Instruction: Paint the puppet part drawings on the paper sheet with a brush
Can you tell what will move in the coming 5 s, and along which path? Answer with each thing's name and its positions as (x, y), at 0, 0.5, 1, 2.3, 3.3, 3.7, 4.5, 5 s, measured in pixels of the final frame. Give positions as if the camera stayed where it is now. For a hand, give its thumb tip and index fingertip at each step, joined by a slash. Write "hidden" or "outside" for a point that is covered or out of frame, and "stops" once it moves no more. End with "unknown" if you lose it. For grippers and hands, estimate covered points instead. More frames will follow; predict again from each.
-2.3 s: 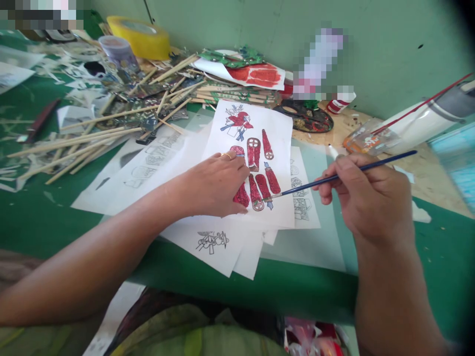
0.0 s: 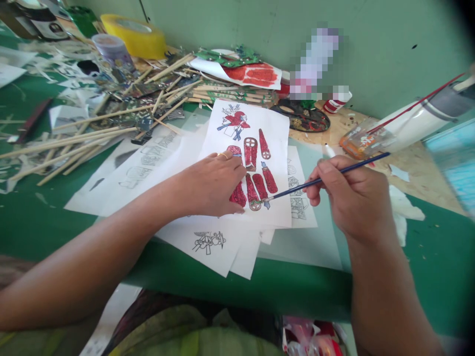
blue-handled paintbrush: (324, 178) (322, 179) (329, 177) (329, 177) (325, 179) (327, 177) (330, 177) (363, 148)
right hand: (316, 162)/(311, 182) (318, 162)/(311, 182) (323, 162)/(314, 181) (321, 161)/(315, 182) (319, 163)/(313, 184) (324, 159)/(316, 181) (330, 157)/(321, 177) (411, 125)/(376, 144)

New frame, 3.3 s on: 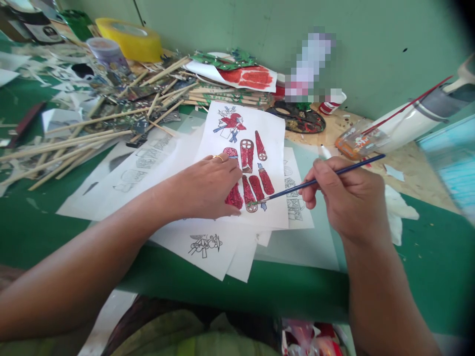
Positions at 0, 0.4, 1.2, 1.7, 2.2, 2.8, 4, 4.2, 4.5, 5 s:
blue-handled paintbrush: (319, 180) (321, 178) (324, 178) (357, 148) outside (473, 110) (404, 124) (402, 124) (408, 122) (398, 129)
right hand: (314, 163)/(308, 185) (318, 159)/(311, 182) (324, 158)/(316, 178) (402, 126)/(369, 145) outside outside (413, 101)/(410, 105) (416, 97)/(413, 101) (405, 107)/(401, 111) (427, 99)/(421, 102)

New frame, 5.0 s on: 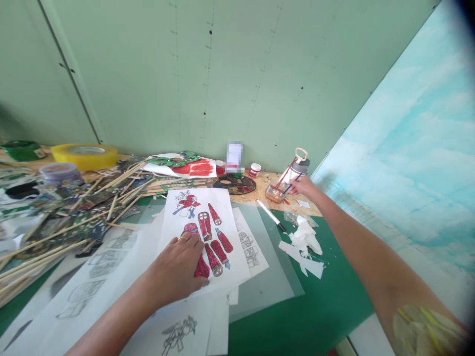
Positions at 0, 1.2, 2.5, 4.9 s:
blue-handled paintbrush: (292, 184) (310, 179) (318, 176) (256, 176)
left hand: (202, 277)/(202, 250) (203, 278)/(202, 250) (204, 276)/(204, 249) (210, 256)/(208, 243)
right hand: (294, 170)/(294, 170) (312, 170)/(310, 173) (318, 172)/(318, 175) (256, 171)/(254, 175)

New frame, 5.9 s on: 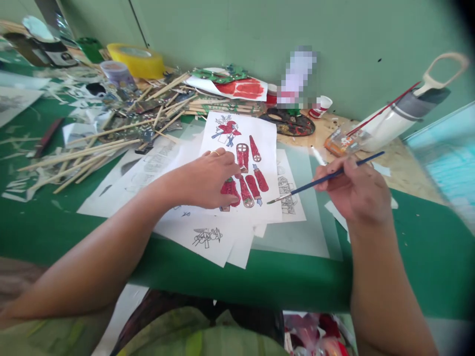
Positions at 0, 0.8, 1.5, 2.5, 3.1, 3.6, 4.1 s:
blue-handled paintbrush: (327, 178) (325, 173) (341, 180) (321, 177) (313, 179) (310, 179) (308, 179)
left hand: (240, 198)/(236, 182) (238, 183)/(239, 178) (234, 190)/(240, 195) (237, 212)/(240, 194) (241, 207)/(240, 195) (239, 191)/(234, 199) (239, 195)/(235, 199)
right hand: (348, 161)/(333, 173) (343, 155)/(336, 162) (344, 168)/(332, 176) (318, 169)/(309, 178) (307, 172)/(298, 182) (304, 173)/(296, 183) (302, 173)/(294, 183)

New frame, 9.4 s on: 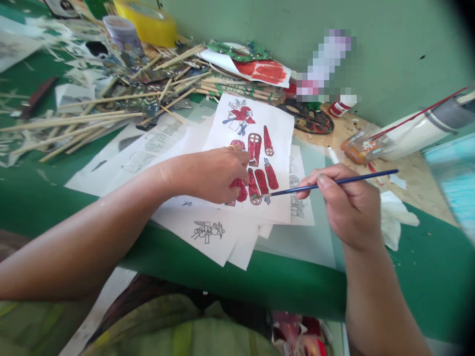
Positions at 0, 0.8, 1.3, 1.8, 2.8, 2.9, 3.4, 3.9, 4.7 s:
blue-handled paintbrush: (329, 183) (333, 184) (331, 185) (334, 184) (338, 184) (339, 184) (337, 187) stops

